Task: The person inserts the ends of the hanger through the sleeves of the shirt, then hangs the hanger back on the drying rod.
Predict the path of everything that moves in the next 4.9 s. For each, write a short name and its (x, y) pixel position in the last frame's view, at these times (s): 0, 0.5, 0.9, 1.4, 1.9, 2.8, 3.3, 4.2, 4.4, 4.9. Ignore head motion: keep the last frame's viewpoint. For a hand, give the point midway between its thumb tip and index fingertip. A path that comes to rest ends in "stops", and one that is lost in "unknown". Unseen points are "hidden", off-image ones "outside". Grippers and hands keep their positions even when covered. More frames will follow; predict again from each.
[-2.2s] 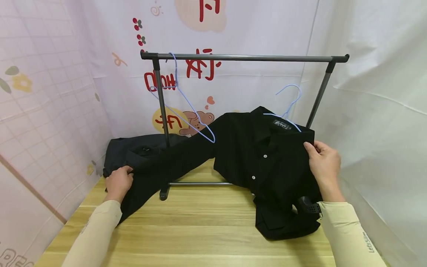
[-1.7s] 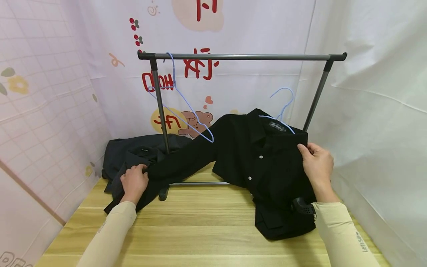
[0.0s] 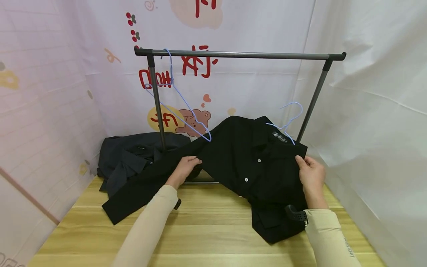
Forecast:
light blue wire hanger: (282, 129) (286, 129) (289, 135) (293, 140) (298, 141) (309, 139) (305, 137) (311, 137) (309, 136) (304, 136)
left hand: (201, 164) (182, 164) (172, 178) (162, 184) (159, 162) (143, 156) (148, 161) (162, 166) (163, 165) (225, 206)
right hand: (300, 158) (301, 161) (303, 164) (303, 173) (306, 173) (315, 173) (311, 171) (315, 170) (312, 170) (308, 170)

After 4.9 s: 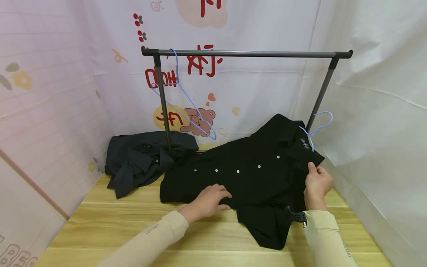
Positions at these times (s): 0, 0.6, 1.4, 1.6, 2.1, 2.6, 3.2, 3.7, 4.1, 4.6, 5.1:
black button-up shirt: (252, 171) (252, 171) (252, 174) (252, 174) (253, 174) (253, 175) (254, 174) (253, 175) (254, 172) (272, 163) (298, 140)
light blue wire hanger: (310, 135) (309, 135) (309, 135) (309, 135) (310, 137) (312, 136) (312, 137) (309, 136) (306, 130) (316, 102) (339, 60)
left hand: (230, 204) (248, 217) (200, 198) (221, 213) (201, 218) (148, 202) (161, 159) (165, 134) (168, 131) stops
right hand: (313, 168) (312, 169) (312, 169) (311, 169) (313, 170) (316, 169) (314, 170) (314, 169) (315, 160) (339, 132) (374, 82)

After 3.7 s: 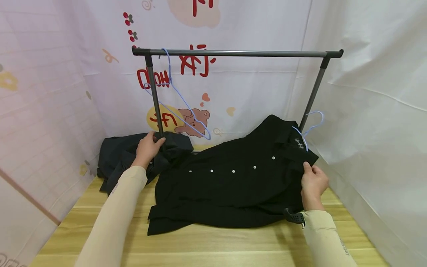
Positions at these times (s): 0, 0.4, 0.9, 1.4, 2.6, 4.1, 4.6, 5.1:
black button-up shirt: (248, 174) (249, 171) (266, 163) (292, 139) (294, 152) stops
light blue wire hanger: (303, 135) (299, 129) (308, 101) (330, 59) (308, 83) stops
left hand: (159, 135) (162, 132) (162, 131) (161, 131) (161, 131) (160, 140) (137, 144) (129, 162)
right hand: (308, 168) (309, 159) (331, 130) (364, 81) (338, 100) (228, 141) (186, 165) (174, 173)

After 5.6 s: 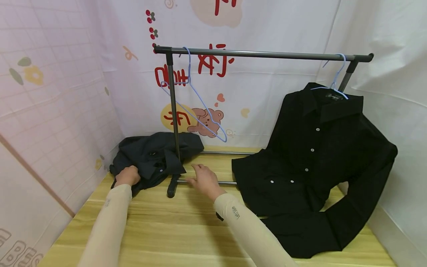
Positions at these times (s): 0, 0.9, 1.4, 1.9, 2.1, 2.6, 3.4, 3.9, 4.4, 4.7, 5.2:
dark gray button-up shirt: (155, 159) (145, 175) (151, 177) (195, 182) (210, 193) (253, 178) (229, 205) (228, 205) (226, 203) (228, 200) (226, 205)
right hand: (188, 173) (162, 183) (166, 177) (237, 165) (267, 168) unknown

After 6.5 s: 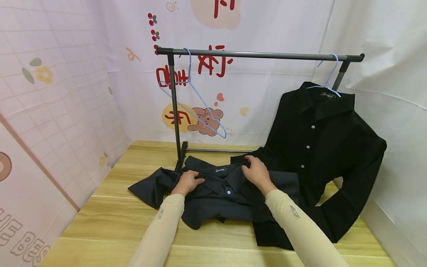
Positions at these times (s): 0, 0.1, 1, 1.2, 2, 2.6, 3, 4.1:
light blue wire hanger: (193, 99) (193, 99) (193, 99) (193, 99) (193, 98) (204, 86) (223, 108) (258, 158)
left hand: (202, 177) (202, 178) (200, 181) (199, 181) (201, 182) (201, 182) (201, 181) (199, 169)
right hand: (245, 161) (246, 158) (217, 108) (211, 107) (208, 112) (224, 107) (244, 130) (290, 168)

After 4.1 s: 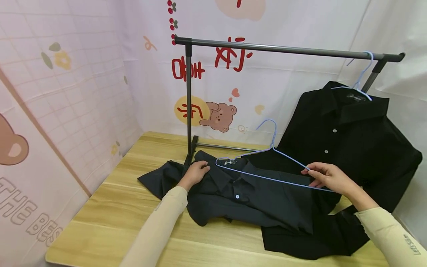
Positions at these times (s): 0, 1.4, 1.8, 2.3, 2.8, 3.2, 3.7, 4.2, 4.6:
dark gray button-up shirt: (235, 199) (238, 197) (238, 198) (240, 197) (240, 198) (240, 197) (240, 196) (243, 192) (244, 192)
light blue wire hanger: (273, 159) (231, 157) (231, 158) (240, 156) (245, 159) (251, 161) (255, 159) (264, 154) (266, 154)
left hand: (210, 166) (228, 156) (228, 158) (237, 154) (221, 164) (191, 165) (162, 163) (160, 160) (124, 155)
right hand: (308, 172) (262, 170) (258, 158) (240, 162) (246, 167) (248, 167) (251, 163) (260, 157) (263, 156)

